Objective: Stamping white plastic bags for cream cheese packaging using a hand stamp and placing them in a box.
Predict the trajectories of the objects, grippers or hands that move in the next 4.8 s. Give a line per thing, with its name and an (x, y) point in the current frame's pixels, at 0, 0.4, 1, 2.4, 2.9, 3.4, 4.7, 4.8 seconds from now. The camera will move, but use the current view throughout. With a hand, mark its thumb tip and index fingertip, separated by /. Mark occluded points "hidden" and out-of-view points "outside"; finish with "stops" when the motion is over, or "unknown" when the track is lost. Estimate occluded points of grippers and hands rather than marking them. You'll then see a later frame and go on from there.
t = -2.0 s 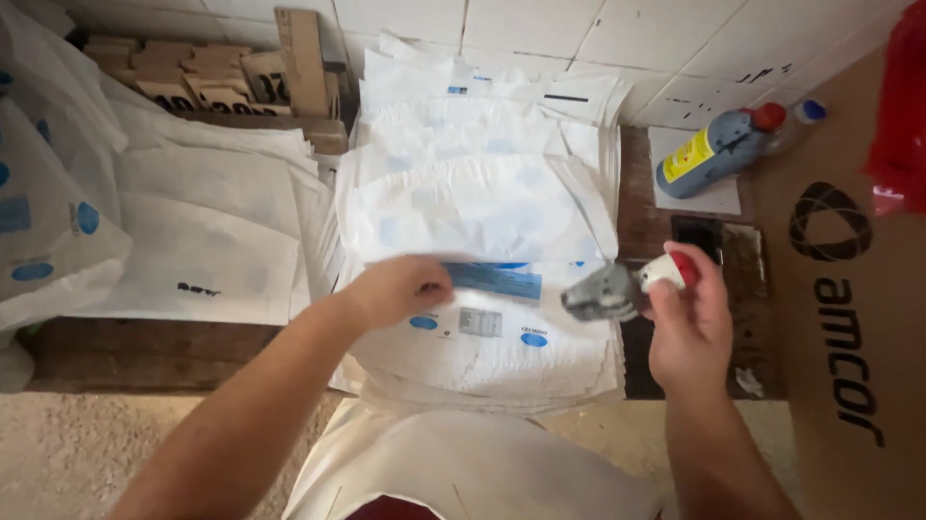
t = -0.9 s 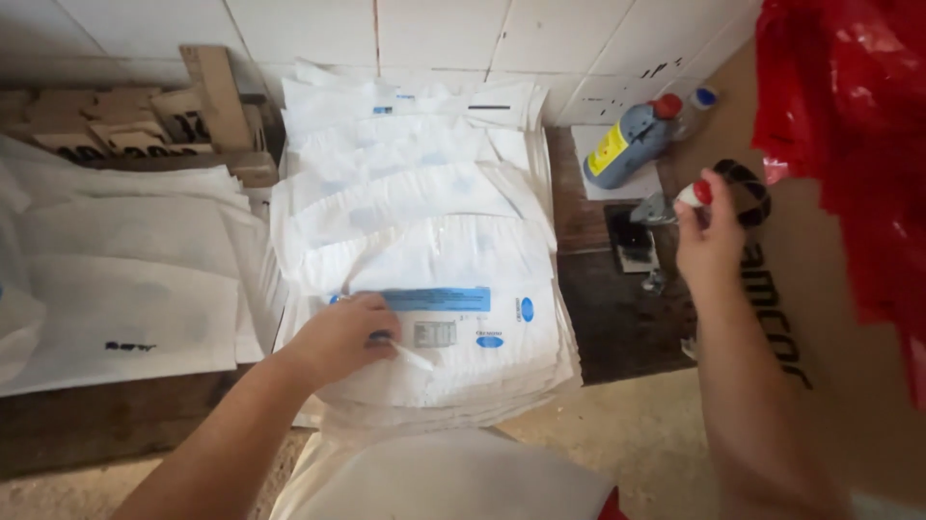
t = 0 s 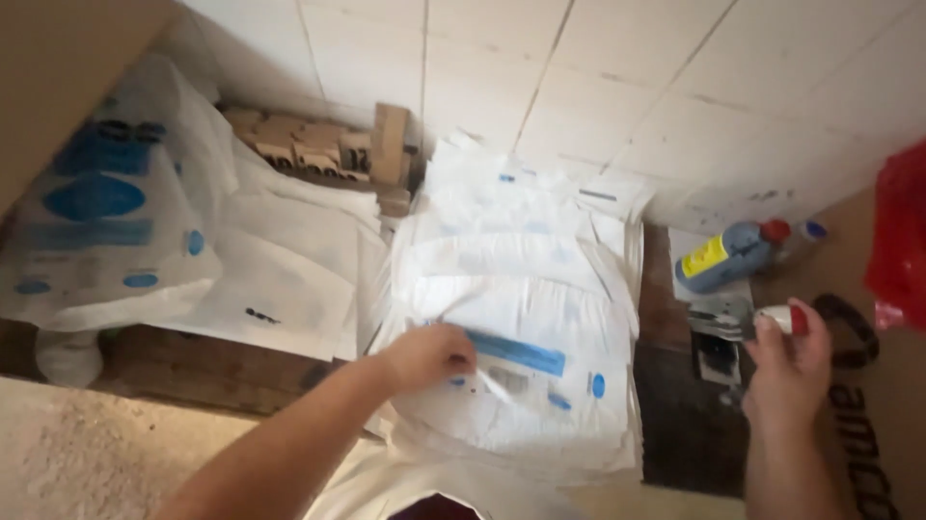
hand stamp with red and white handle: (745, 319) (577, 386) (608, 356) (693, 407) (551, 383) (647, 372) (543, 385) (550, 370)
white plastic bag with blue print: (506, 347) (526, 277) hidden hidden hidden hidden hidden hidden
white plastic bag with blue print: hidden hidden hidden (525, 356) (530, 283) hidden hidden hidden
left hand: (467, 369)/(470, 372) (467, 240)/(468, 219) (457, 397)/(465, 384) (482, 338)/(483, 351) (479, 396)/(509, 362) (468, 383)/(468, 377) (535, 479)/(555, 481) (539, 488)/(583, 468)
right hand: (766, 320)/(793, 303) (579, 399)/(596, 369) (625, 362)/(646, 331) (725, 418)/(737, 392) (542, 396)/(559, 365) (670, 376)/(693, 344) (538, 394)/(554, 369) (542, 381)/(554, 352)

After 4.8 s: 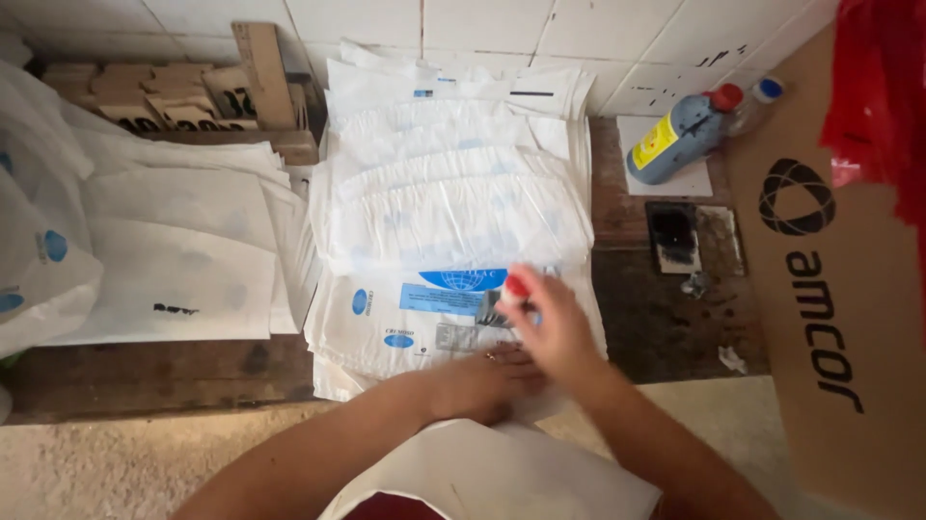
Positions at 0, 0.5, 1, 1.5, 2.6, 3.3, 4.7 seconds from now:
hand stamp with red and white handle: (505, 298) (719, 204) (697, 209) (725, 236) (529, 318) (609, 300) (559, 321)
left hand: (513, 412)/(553, 384) (495, 393)/(541, 372) (456, 397)/(485, 349) (430, 347)/(432, 348) (395, 197)/(394, 158) (414, 379)/(427, 334) (395, 266)/(397, 265)
right hand: (498, 310)/(506, 278) (731, 207)/(757, 172) (706, 211)/(727, 181) (752, 243)/(781, 213) (530, 336)/(549, 296) (630, 303)/(659, 260) (576, 337)/(602, 284)

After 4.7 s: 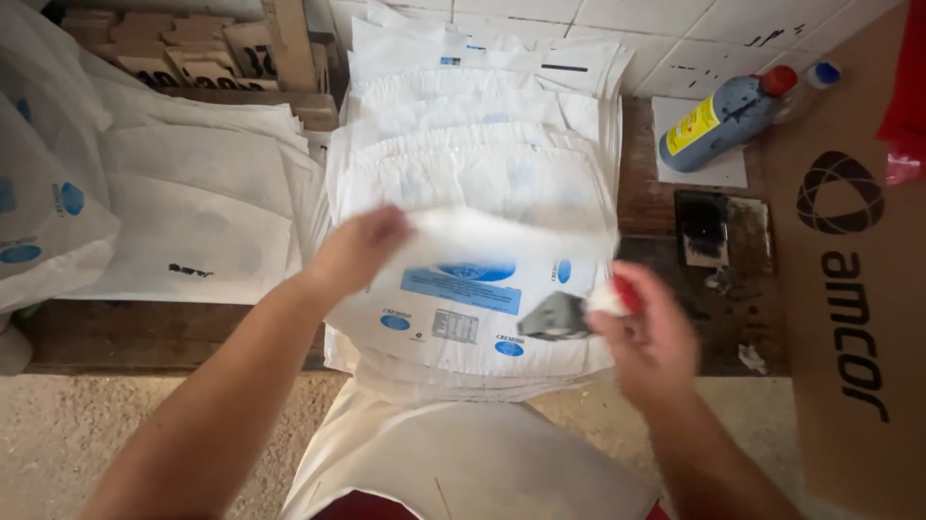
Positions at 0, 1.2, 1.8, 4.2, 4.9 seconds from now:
hand stamp with red and white handle: (576, 309) (788, 226) (736, 202) hidden (663, 266)
white plastic bag with blue print: hidden (478, 271) (489, 190) hidden hidden
left hand: (411, 243)/(413, 242) (431, 273)/(425, 281) (430, 221)/(432, 203) (314, 227)/(366, 239) (403, 340)/(418, 318)
right hand: (592, 326)/(623, 274) (806, 235)/(854, 204) (745, 202)/(777, 171) unknown

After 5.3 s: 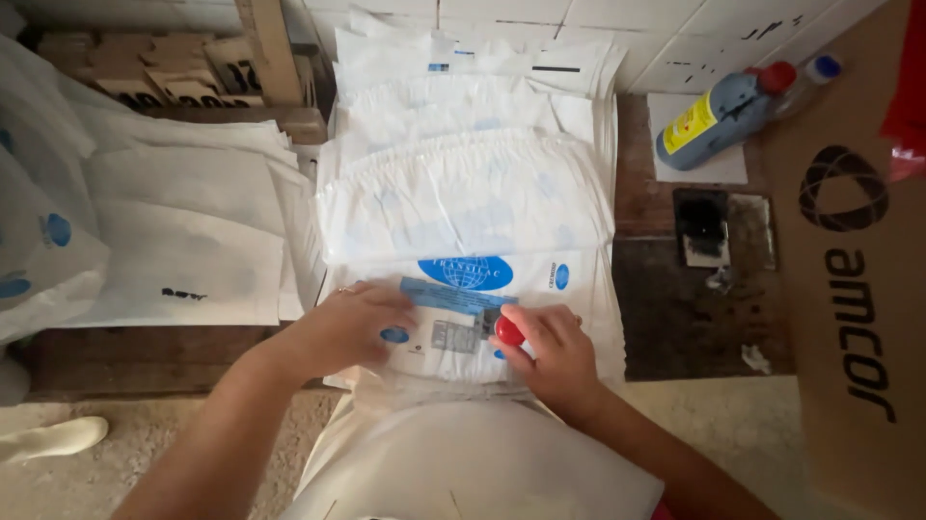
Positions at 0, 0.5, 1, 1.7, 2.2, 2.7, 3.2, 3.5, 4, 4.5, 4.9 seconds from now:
hand stamp with red and white handle: (501, 325) (753, 206) (727, 204) (567, 297) (537, 296) (551, 336) (561, 291) (606, 319) (607, 274) (506, 328) (615, 245)
white plastic bag with blue print: (460, 300) (463, 304) (467, 211) (464, 212) hidden hidden hidden hidden hidden hidden hidden
white plastic bag with blue print: hidden hidden (463, 305) (463, 305) (461, 302) (472, 232) (463, 209) hidden hidden hidden hidden
white plastic bag with blue print: hidden hidden hidden hidden hidden (460, 307) (463, 304) (468, 296) (468, 214) hidden hidden
left hand: (390, 360)/(416, 332) (406, 327)/(406, 325) (361, 198)/(338, 174) (402, 365)/(426, 335) (416, 354)/(419, 340) (384, 232)/(382, 222) (428, 354)/(426, 334) (422, 295)/(425, 293) (477, 383)/(488, 345) (513, 417)/(552, 414) (510, 414)/(545, 400)
right hand: (497, 340)/(505, 307) (761, 215)/(808, 182) (735, 203)/(766, 171) (582, 306)/(597, 268) (546, 311)/(564, 269) (555, 361)/(580, 318) (575, 305)/(598, 263) (619, 333)/(647, 288) (625, 283)/(660, 250) (499, 337)/(512, 307) (628, 255)/(658, 216)

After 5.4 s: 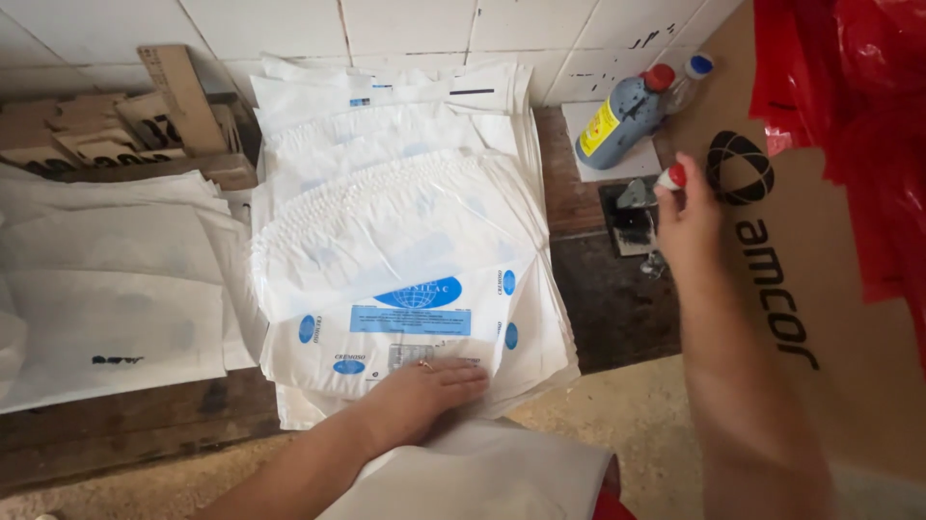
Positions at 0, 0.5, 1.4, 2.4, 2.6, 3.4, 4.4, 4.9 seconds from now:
hand stamp with red and white handle: (651, 188) (648, 185) (460, 335) (553, 321) (481, 338) (577, 256) (643, 183) (464, 343)
white plastic bag with blue print: (412, 319) (412, 320) (439, 243) (409, 234) hidden hidden hidden hidden
white plastic bag with blue print: hidden hidden (418, 327) (408, 309) (401, 236) hidden hidden hidden
white plastic bag with blue print: hidden hidden hidden hidden (409, 323) (414, 325) (417, 284) (401, 234)
left hand: (452, 403)/(489, 386) (473, 408)/(505, 394) (420, 268)/(442, 253) (352, 311)/(350, 323) (299, 231)/(299, 236) (371, 389)/(386, 360) (363, 293)/(367, 292) (365, 412)/(380, 361)
right hand: (662, 190)/(679, 158) (658, 188)/(676, 157) (458, 347)/(464, 311) (570, 322)/(581, 281) (482, 355)/(490, 320) (603, 251)/(628, 213) (650, 180)/(671, 149) (464, 360)/(471, 323)

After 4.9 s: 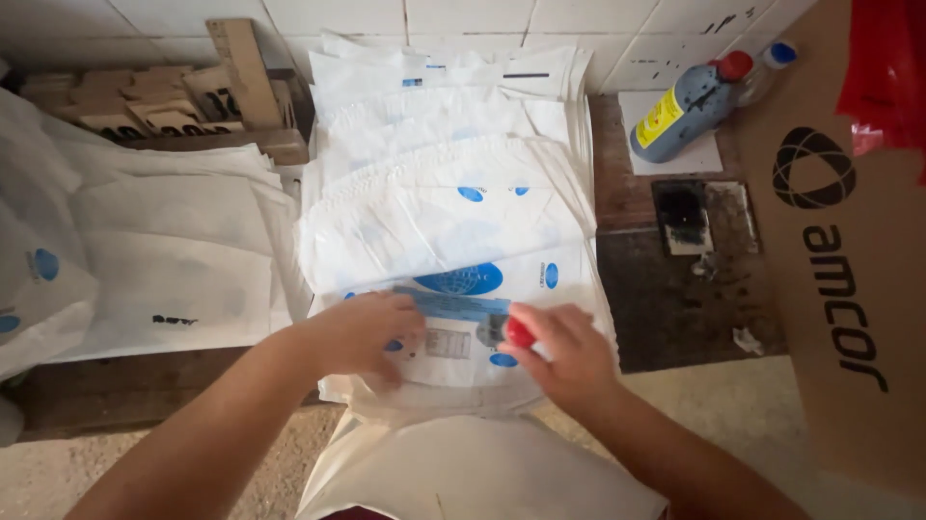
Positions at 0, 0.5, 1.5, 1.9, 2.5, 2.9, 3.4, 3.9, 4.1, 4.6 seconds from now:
hand stamp with red and white handle: (505, 331) (600, 293) (565, 273) (512, 336) (555, 287) (741, 191) (712, 184) (573, 289) (509, 327) (650, 285)
white plastic bag with blue print: hidden hidden (454, 307) (451, 217) (455, 213) hidden hidden hidden hidden hidden
white plastic bag with blue print: hidden hidden hidden (468, 319) (472, 320) (479, 313) (460, 252) (451, 221) stops
left hand: (403, 390)/(419, 341) (407, 329)/(411, 330) (416, 341)/(422, 337) (394, 248)/(376, 230) (403, 390)/(414, 361) (408, 327)/(406, 335) (403, 301)/(403, 272) (404, 366)/(407, 350) (402, 369)/(406, 345) (409, 323)/(411, 324)
right hand: (504, 348)/(514, 311) (617, 300)/(644, 252) (582, 287)/(602, 243) (514, 346)/(520, 309) (566, 294)/(580, 251) (752, 193)/(782, 155) (713, 186)/(738, 153) (589, 289)/(607, 245) (515, 336)/(513, 304) (657, 289)/(688, 242)

